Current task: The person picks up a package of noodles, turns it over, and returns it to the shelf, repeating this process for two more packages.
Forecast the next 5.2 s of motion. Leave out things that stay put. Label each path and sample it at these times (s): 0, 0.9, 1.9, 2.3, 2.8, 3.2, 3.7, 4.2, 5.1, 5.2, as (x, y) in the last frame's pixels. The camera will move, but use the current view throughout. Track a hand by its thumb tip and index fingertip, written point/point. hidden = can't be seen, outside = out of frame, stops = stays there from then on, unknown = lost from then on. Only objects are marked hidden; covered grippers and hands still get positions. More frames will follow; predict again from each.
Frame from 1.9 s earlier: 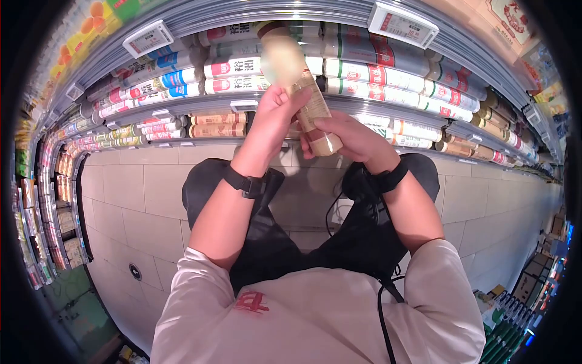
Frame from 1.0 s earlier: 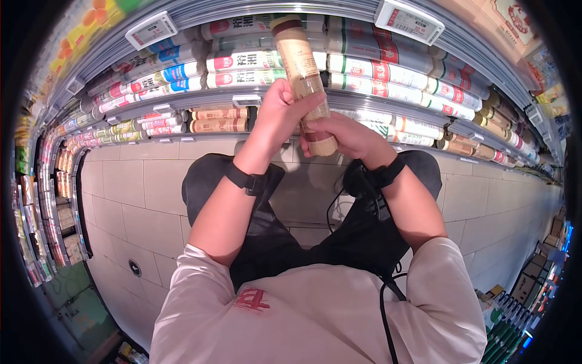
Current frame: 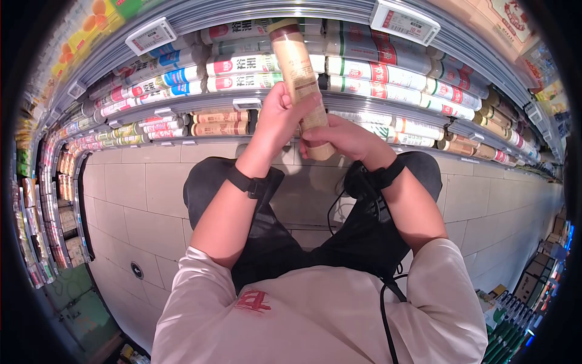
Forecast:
tan noodle roll with maroon bands: (302, 91) (332, 110) (336, 116) (337, 117) (336, 118) (335, 119) (336, 119) (338, 121) stops
left hand: (314, 96)/(308, 89) (339, 134)/(332, 93) (333, 137)/(328, 99) (334, 136)/(330, 97) (333, 138)/(326, 103) (332, 139)/(325, 106) (334, 137)/(331, 102) (334, 140)/(328, 113) (339, 136)/(333, 105) (341, 137)/(334, 107)
right hand: (306, 133)/(299, 137) (338, 124)/(321, 92) (345, 112)/(313, 97) (345, 112)/(314, 99) (342, 114)/(316, 106) (340, 116)/(315, 106) (336, 111)/(318, 104) (338, 110)/(319, 107) (353, 101)/(323, 102) (352, 102)/(322, 102)

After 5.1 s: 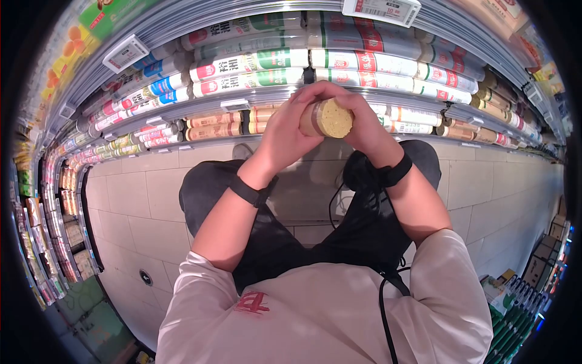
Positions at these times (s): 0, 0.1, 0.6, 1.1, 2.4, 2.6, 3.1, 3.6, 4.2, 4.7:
tan noodle roll with maroon bands: (326, 118) (326, 118) (324, 119) (325, 114) (292, 124) (283, 120) (280, 112) (280, 114) (276, 112) (252, 139)
left hand: (327, 131)/(318, 100) (329, 132)/(319, 101) (327, 132)/(318, 103) (329, 134)/(318, 95) (286, 87)/(298, 90) (278, 81)/(287, 87) (250, 76)/(274, 85) (256, 76)/(273, 90) (270, 83)/(254, 82) (280, 108)/(277, 103)
right hand: (335, 94)/(303, 98) (334, 95)/(303, 98) (329, 96)/(304, 98) (338, 91)/(306, 96) (304, 94)/(291, 88) (300, 98)/(290, 93) (289, 112)/(279, 108) (293, 103)/(272, 116) (284, 131)/(275, 121) (270, 154)/(269, 138)

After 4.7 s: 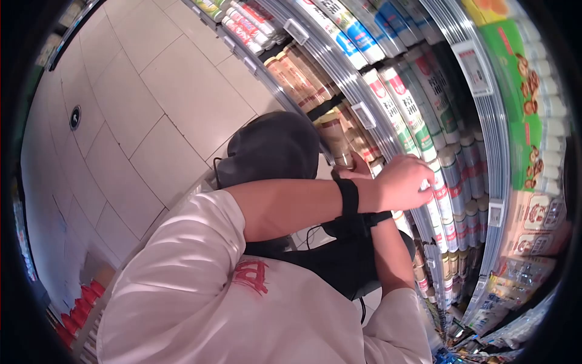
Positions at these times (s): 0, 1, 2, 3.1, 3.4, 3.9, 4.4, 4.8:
tan noodle roll with maroon bands: hidden hidden (313, 89) (431, 173) (426, 173) (422, 170) stops
left hand: (430, 191)/(428, 184) (433, 143)/(426, 139) (430, 157)/(423, 154) (442, 153)/(438, 165) (438, 155)/(438, 161) (422, 178)/(432, 166) (427, 167)/(430, 157) (425, 168)/(428, 155)
right hand: (337, 168)/(343, 154) (311, 82)/(321, 70) (326, 118)/(337, 103) (414, 205)/(411, 189) (432, 190)/(428, 175) (426, 181)/(423, 163) stops

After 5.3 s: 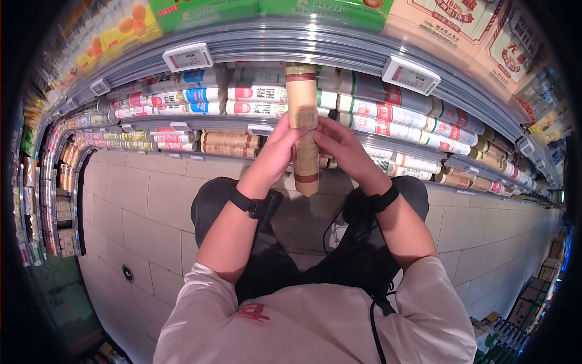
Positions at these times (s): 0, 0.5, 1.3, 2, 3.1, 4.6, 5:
tan noodle roll with maroon bands: (304, 128) (304, 129) (305, 130) (309, 129) (306, 131) (275, 135) (225, 141)
left hand: (302, 129)/(308, 112) (303, 129)/(307, 111) (293, 129)/(307, 110) (310, 128)/(308, 113) (313, 131)/(299, 113) (249, 121)/(215, 100) (243, 114)/(235, 103)

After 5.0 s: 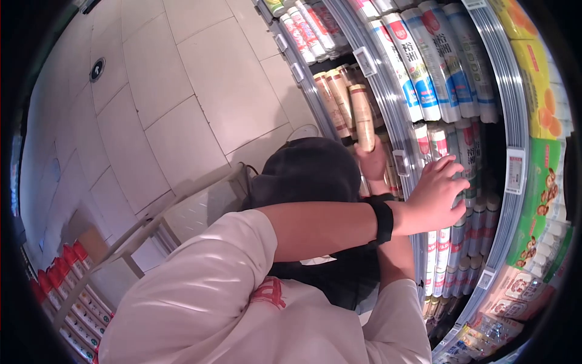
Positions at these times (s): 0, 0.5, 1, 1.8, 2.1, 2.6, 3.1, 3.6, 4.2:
tan noodle roll with maroon bands: (363, 117) (364, 99) hidden hidden hidden hidden hidden hidden hidden
left hand: (460, 204)/(464, 188) (460, 199)/(460, 187) (457, 203)/(456, 196) (456, 206)/(453, 201) (457, 208)/(452, 203) (455, 209)/(451, 203) (455, 210)/(451, 205) (453, 212)/(450, 207) (454, 217)/(448, 213)
right hand: (357, 144)/(368, 135) (364, 123)/(381, 115) (377, 112)/(388, 110) (366, 122)/(363, 126) (364, 124)/(363, 129) (372, 119)/(373, 120) (367, 119)/(365, 117) (367, 117)/(365, 115) (374, 121)/(370, 119)

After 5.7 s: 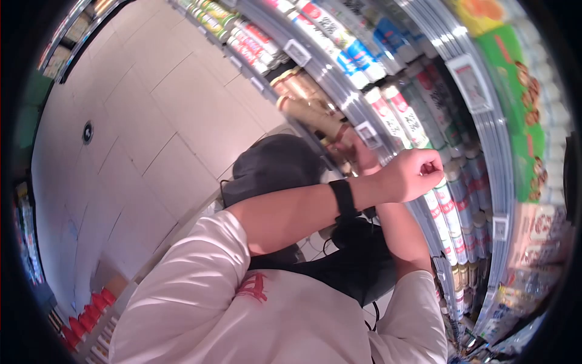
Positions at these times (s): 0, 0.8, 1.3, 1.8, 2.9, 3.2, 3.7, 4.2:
tan noodle roll with maroon bands: (312, 118) (413, 173) (442, 191) (436, 203) (431, 196) (429, 193) (425, 193) (424, 193)
left hand: (440, 177)/(437, 177) (463, 197)/(451, 222) (444, 182)/(444, 179) (438, 202)/(442, 197) (435, 200)/(439, 189) (435, 202)/(435, 185) (433, 202)/(430, 187) (432, 203)/(428, 185)
right hand: (348, 139)/(347, 140) (438, 207)/(430, 194) (436, 234)/(427, 215) (447, 214)/(442, 204) (442, 202)/(431, 188) (440, 200)/(428, 187) (434, 197)/(420, 186) (435, 197)/(421, 187)

